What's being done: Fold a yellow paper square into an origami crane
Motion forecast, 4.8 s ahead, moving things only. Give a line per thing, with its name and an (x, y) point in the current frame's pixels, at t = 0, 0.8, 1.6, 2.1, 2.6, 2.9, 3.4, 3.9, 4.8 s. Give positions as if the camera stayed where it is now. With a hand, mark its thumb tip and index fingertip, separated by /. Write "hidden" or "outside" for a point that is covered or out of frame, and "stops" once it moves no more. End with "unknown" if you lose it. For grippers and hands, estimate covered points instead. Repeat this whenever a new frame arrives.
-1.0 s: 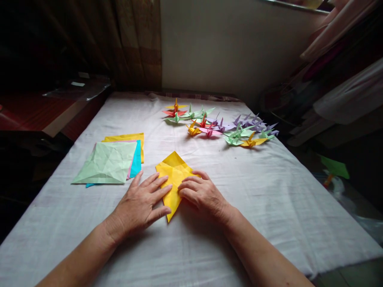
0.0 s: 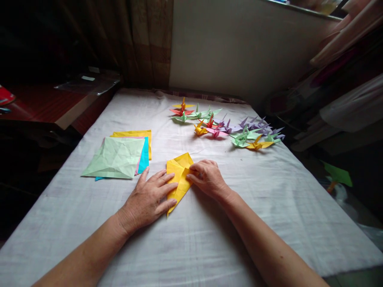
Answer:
yellow origami paper: (179, 179) (180, 177) (180, 181) (179, 186) (183, 192) (185, 194) (183, 189) (187, 182) (187, 180)
left hand: (173, 200)/(177, 189) (171, 211)/(180, 190) (162, 174)/(175, 164) (162, 181)/(165, 182) (156, 201)/(162, 201) (158, 208)/(170, 202) (162, 204)/(168, 196) (167, 181)/(165, 178) (188, 218)/(192, 190)
right hand: (188, 176)/(190, 174) (190, 175)/(196, 157) (203, 174)/(194, 163) (198, 189)/(183, 183) (206, 188)/(203, 186) (204, 204)/(194, 196) (208, 206)/(198, 201) (205, 189)/(205, 194) (204, 192)/(205, 170)

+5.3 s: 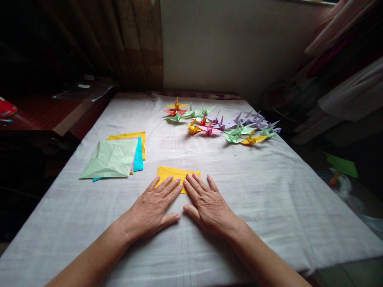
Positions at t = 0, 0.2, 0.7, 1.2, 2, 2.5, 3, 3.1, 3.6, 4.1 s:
left hand: (179, 218)/(184, 187) (172, 221)/(176, 190) (165, 200)/(166, 192) (171, 192)/(177, 192) (167, 199)/(176, 194) (174, 201)/(177, 183) (175, 203)/(177, 186) (175, 202)/(177, 187) (174, 201)/(177, 187) (174, 185)/(168, 177)
right hand: (183, 206)/(182, 182) (190, 205)/(190, 182) (195, 180)/(192, 171) (208, 193)/(194, 182) (188, 187)/(185, 182) (180, 178)/(181, 158) (177, 180)/(179, 161) (176, 182)/(179, 162) (188, 181)/(190, 164) (186, 181)/(189, 164)

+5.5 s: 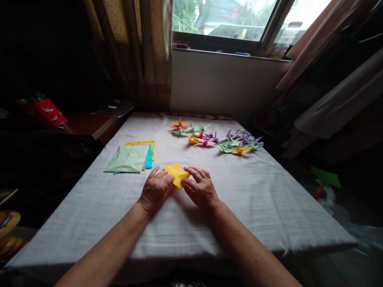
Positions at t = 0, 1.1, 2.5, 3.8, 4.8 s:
left hand: (170, 181)/(173, 182) (172, 187)/(178, 180) (173, 188)/(179, 185) (173, 190)/(179, 185) (168, 196)/(171, 188)
right hand: (185, 183)/(182, 183) (189, 182)/(192, 186) (191, 179)/(190, 181) (196, 188)/(199, 182) (195, 187)/(198, 182)

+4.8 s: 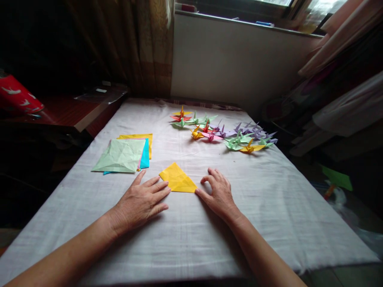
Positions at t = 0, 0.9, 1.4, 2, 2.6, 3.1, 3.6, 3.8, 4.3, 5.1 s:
yellow origami paper: (178, 179) (175, 171) (179, 174) (184, 177) (184, 176) stops
left hand: (167, 204)/(170, 193) (175, 180)/(176, 182) (171, 173)/(172, 172) (172, 187)/(180, 180) (173, 188)/(180, 180) (175, 189)/(179, 186) (176, 190)/(182, 184) (176, 190)/(181, 185) (178, 193)/(184, 185) (177, 193)/(182, 186)
right hand: (198, 190)/(201, 184) (205, 182)/(203, 175) (182, 169)/(181, 171) (183, 167)/(182, 165) (195, 185)/(190, 182) (192, 181)/(193, 185) (188, 174)/(192, 178) (188, 174)/(191, 178) (187, 175)/(188, 176) (199, 176)/(195, 169)

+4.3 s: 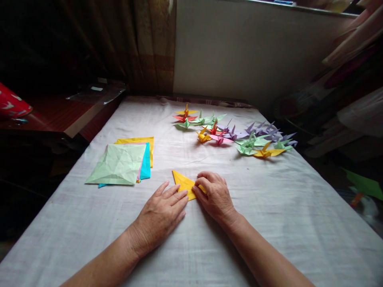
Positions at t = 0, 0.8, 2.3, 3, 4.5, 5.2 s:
yellow origami paper: (186, 186) (188, 187) (188, 187) (183, 187) (176, 203) (181, 189)
left hand: (185, 210)/(191, 200) (184, 210)/(190, 200) (175, 227)/(186, 205) (171, 202)/(177, 202) (175, 198)/(175, 190) (173, 193)/(173, 180)
right hand: (195, 187)/(196, 188) (208, 187)/(204, 179) (208, 206)/(204, 185) (190, 196)/(190, 178) (186, 199)/(182, 191) (189, 197)/(191, 175)

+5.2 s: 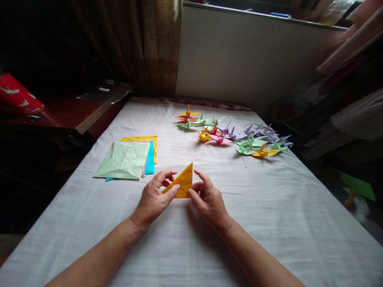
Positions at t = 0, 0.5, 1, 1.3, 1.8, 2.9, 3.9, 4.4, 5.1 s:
yellow origami paper: (183, 183) (181, 181) (186, 190) (186, 192) (185, 193) (182, 193) (186, 197) (190, 199) (191, 188)
left hand: (176, 186)/(175, 175) (176, 184)/(176, 181) (186, 191)/(185, 188) (186, 191)/(185, 189) (185, 189)/(183, 188) (181, 193)/(183, 177) (185, 195)/(188, 175) (177, 195)/(188, 183) (181, 191)/(181, 176)
right hand: (190, 191)/(192, 171) (193, 189)/(191, 186) (191, 189)/(188, 189) (188, 191)/(187, 189) (186, 194)/(184, 190) (186, 196)/(184, 188) (193, 191)/(186, 181) (200, 192)/(192, 189) (200, 185)/(192, 184)

